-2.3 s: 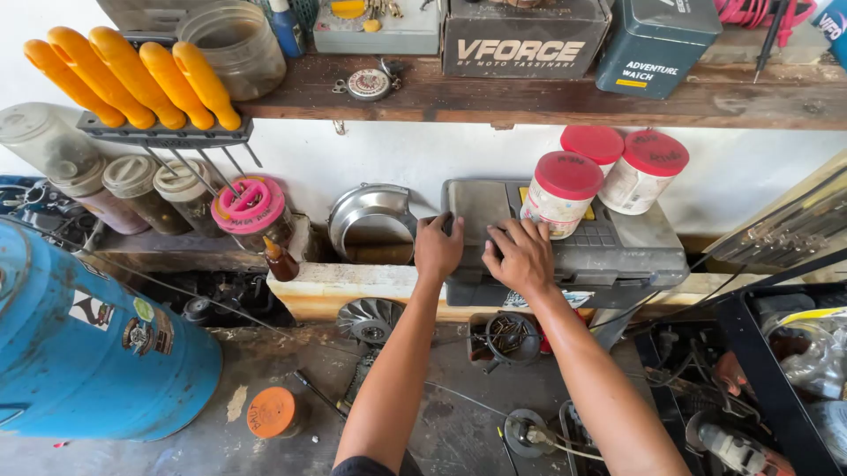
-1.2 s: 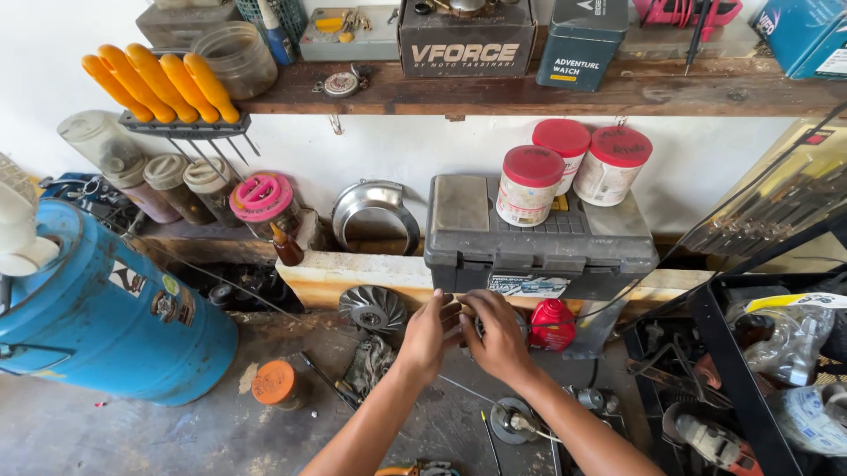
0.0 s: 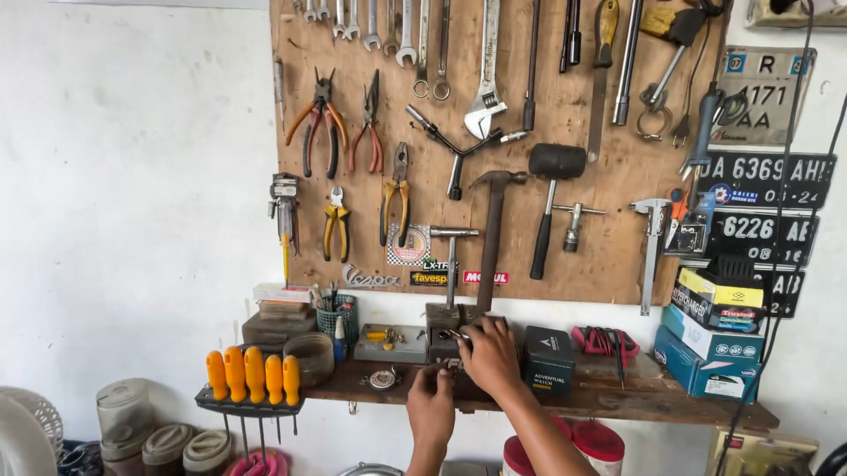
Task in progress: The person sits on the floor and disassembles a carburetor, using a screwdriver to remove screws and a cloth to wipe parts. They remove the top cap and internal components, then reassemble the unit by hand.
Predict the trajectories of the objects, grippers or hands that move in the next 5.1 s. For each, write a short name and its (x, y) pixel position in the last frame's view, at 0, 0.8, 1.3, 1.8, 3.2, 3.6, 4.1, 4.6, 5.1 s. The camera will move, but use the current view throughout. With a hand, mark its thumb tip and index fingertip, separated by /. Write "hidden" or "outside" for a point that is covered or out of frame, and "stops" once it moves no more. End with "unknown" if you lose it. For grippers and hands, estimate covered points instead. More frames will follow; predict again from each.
round silver metal cap: (462, 335) (465, 327) (473, 389) outside outside outside outside outside outside
small black carburetor part: (431, 378) (435, 375) (456, 403) outside hidden hidden hidden outside outside
left hand: (442, 375)/(446, 371) (447, 374)/(449, 369) (453, 392)/(462, 396) outside outside outside outside outside outside
right hand: (461, 341)/(466, 330) (464, 330)/(474, 324) (463, 403)/(482, 384) outside outside outside outside outside outside

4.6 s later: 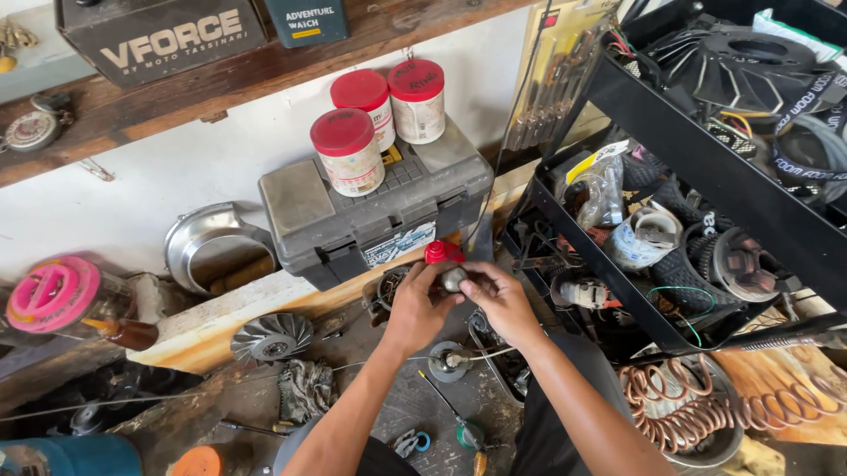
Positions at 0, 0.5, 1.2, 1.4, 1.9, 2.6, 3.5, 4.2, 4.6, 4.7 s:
round silver metal cap: (453, 279) (449, 294) (658, 227) (774, 203) outside hidden hidden outside stops
small black carburetor part: (438, 287) (431, 298) hidden hidden hidden hidden outside outside hidden hidden
left hand: (462, 301)/(456, 265) (457, 313)/(447, 295) (617, 256)/(630, 241) (684, 266)/(676, 253) outside outside outside outside (788, 294)/outside (667, 372)/(760, 406)
right hand: (461, 283)/(459, 264) (463, 301)/(459, 285) (651, 267)/(645, 242) (747, 272)/(747, 243) outside outside outside outside outside unknown

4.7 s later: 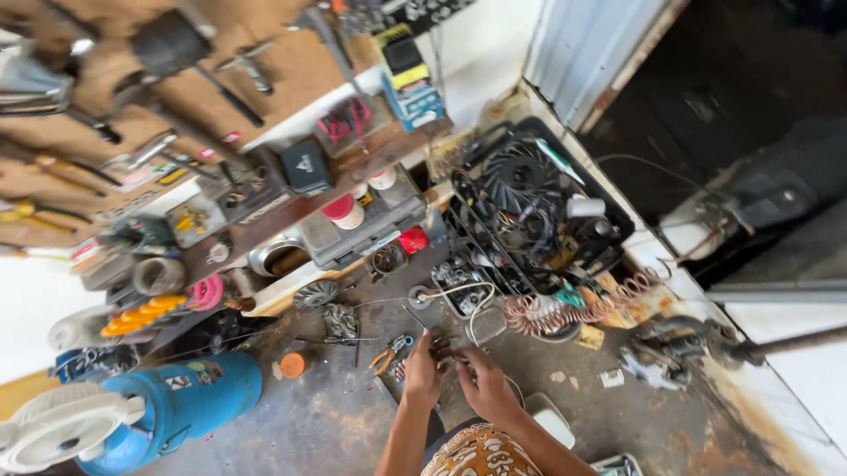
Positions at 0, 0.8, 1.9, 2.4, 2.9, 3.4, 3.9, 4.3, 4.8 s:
small metal screw fitting: hidden hidden hidden hidden hidden hidden (276, 334) (293, 323) (313, 334)
left hand: (424, 333)/(440, 338) (334, 365)/(351, 357) (259, 339)/(273, 329) (260, 334)/(275, 324) (260, 340)/(273, 331) (259, 343)/(268, 334) (253, 357)/(275, 351) (274, 364)/(288, 351) (277, 381)/(290, 367)
right hand: (458, 366)/(455, 354) (353, 376)/(348, 367) (256, 223)/(251, 219) (223, 211)/(218, 207) (224, 209)/(220, 207) (239, 275)/(242, 271) (278, 343)/(275, 335) (301, 342)/(296, 335) (325, 346)/(322, 341)

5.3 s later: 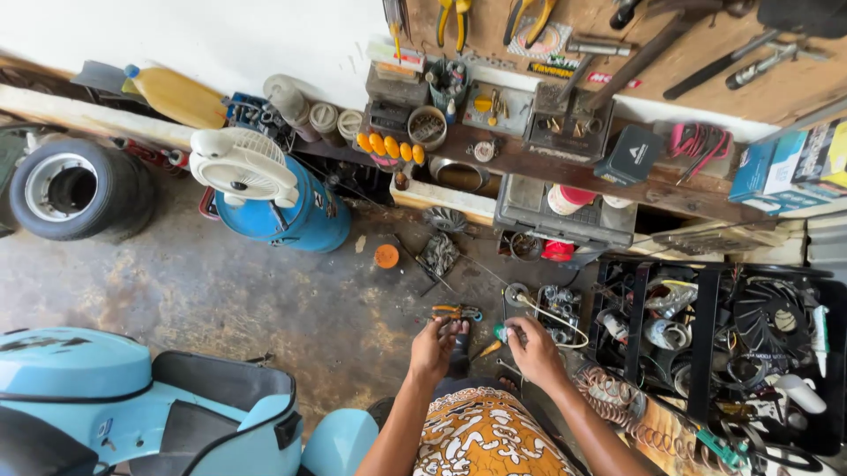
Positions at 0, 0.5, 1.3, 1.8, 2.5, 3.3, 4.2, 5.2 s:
dirty grey-green rag: (439, 254) (439, 254) (439, 254) (439, 254) (438, 264) (423, 342) (399, 353) (459, 390)
orange-handled pliers: (451, 312) (451, 312) (451, 312) (451, 312) (451, 312) (451, 312) (440, 370) (489, 449)
green oil can with long spout: (500, 332) (500, 332) (500, 332) (500, 332) (500, 332) (500, 332) (500, 332) (495, 360)
left hand: (439, 318)/(446, 318) (466, 360)/(460, 351) (472, 422)/(482, 426) (416, 340)/(419, 337) (417, 334)/(415, 333) (422, 332)/(414, 328) (397, 348)/(391, 341) (460, 384)/(457, 379)
right hand: (510, 332)/(506, 325) (532, 363)/(530, 355) (548, 405)/(549, 418) (509, 351)/(507, 345) (446, 279)/(444, 274) (443, 334)/(436, 329) (440, 350)/(439, 349) (489, 358)/(505, 356)

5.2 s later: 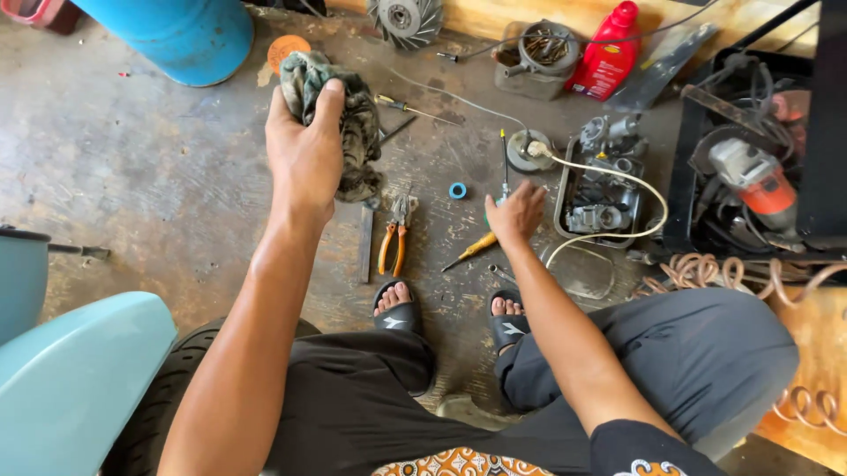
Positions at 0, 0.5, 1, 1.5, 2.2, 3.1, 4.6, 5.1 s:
dirty grey-green rag: (339, 122) (365, 139) (414, 169) (421, 194) (483, 223) (447, 226) (449, 221) (456, 216)
green oil can with long spout: (504, 202) (494, 183) (507, 185) (502, 176) stops
small metal screw fitting: hidden (521, 238) (521, 238) (506, 229) (558, 190) (498, 182) (563, 158) (565, 145)
left hand: (331, 90)/(330, 88) (345, 95)/(358, 117) (393, 137)/(406, 146) (418, 200)/(410, 189) (495, 209)/(490, 189) (452, 205)/(456, 192) (463, 194)/(463, 187) (468, 194)/(471, 181)
right hand: (491, 196)/(522, 187) (516, 165)/(522, 154) (516, 179)/(522, 173) (500, 240)/(505, 228) (510, 221)/(501, 189) (471, 218)/(467, 214) (497, 205)/(481, 196) (502, 203)/(487, 190)

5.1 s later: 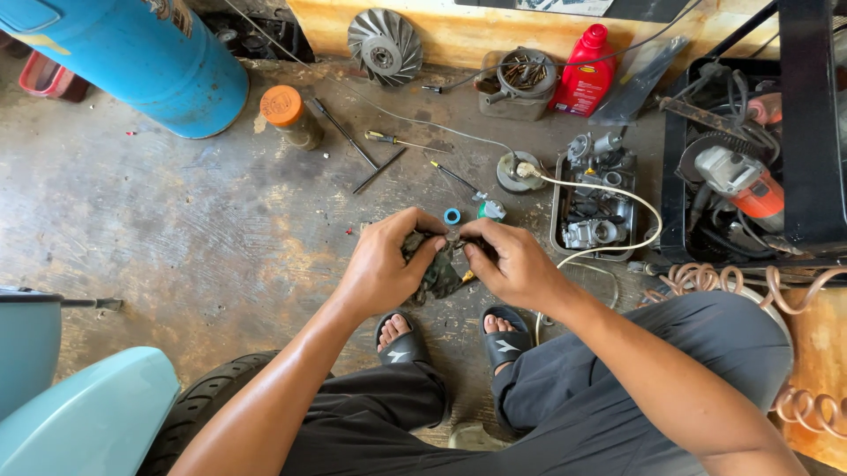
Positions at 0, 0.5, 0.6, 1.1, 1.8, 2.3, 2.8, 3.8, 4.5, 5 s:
dirty grey-green rag: (431, 267) (446, 279) (445, 281) (423, 292) (440, 300) hidden hidden hidden hidden hidden
metal carburetor with intake flange: (596, 152) (596, 152) (596, 152) (575, 154) (544, 153) (449, 295) (436, 309) (410, 291) (392, 302) (342, 305)
left hand: (441, 245)/(442, 234) (447, 257)/(444, 255) (443, 260)/(443, 258) (424, 281)/(411, 278) (444, 183)/(450, 189) (406, 271)/(431, 251) (401, 277)/(419, 250) (385, 280)/(397, 239) (393, 276)/(408, 254) (305, 302)/(331, 274)
right hand: (473, 251)/(459, 240) (512, 236)/(516, 228) (516, 240)/(517, 227) (590, 163)/(591, 148) (570, 142)/(566, 118) (474, 258)/(464, 231) (449, 278)/(428, 257) (464, 282)/(468, 282) (467, 300)/(463, 277) (439, 247)/(431, 242)

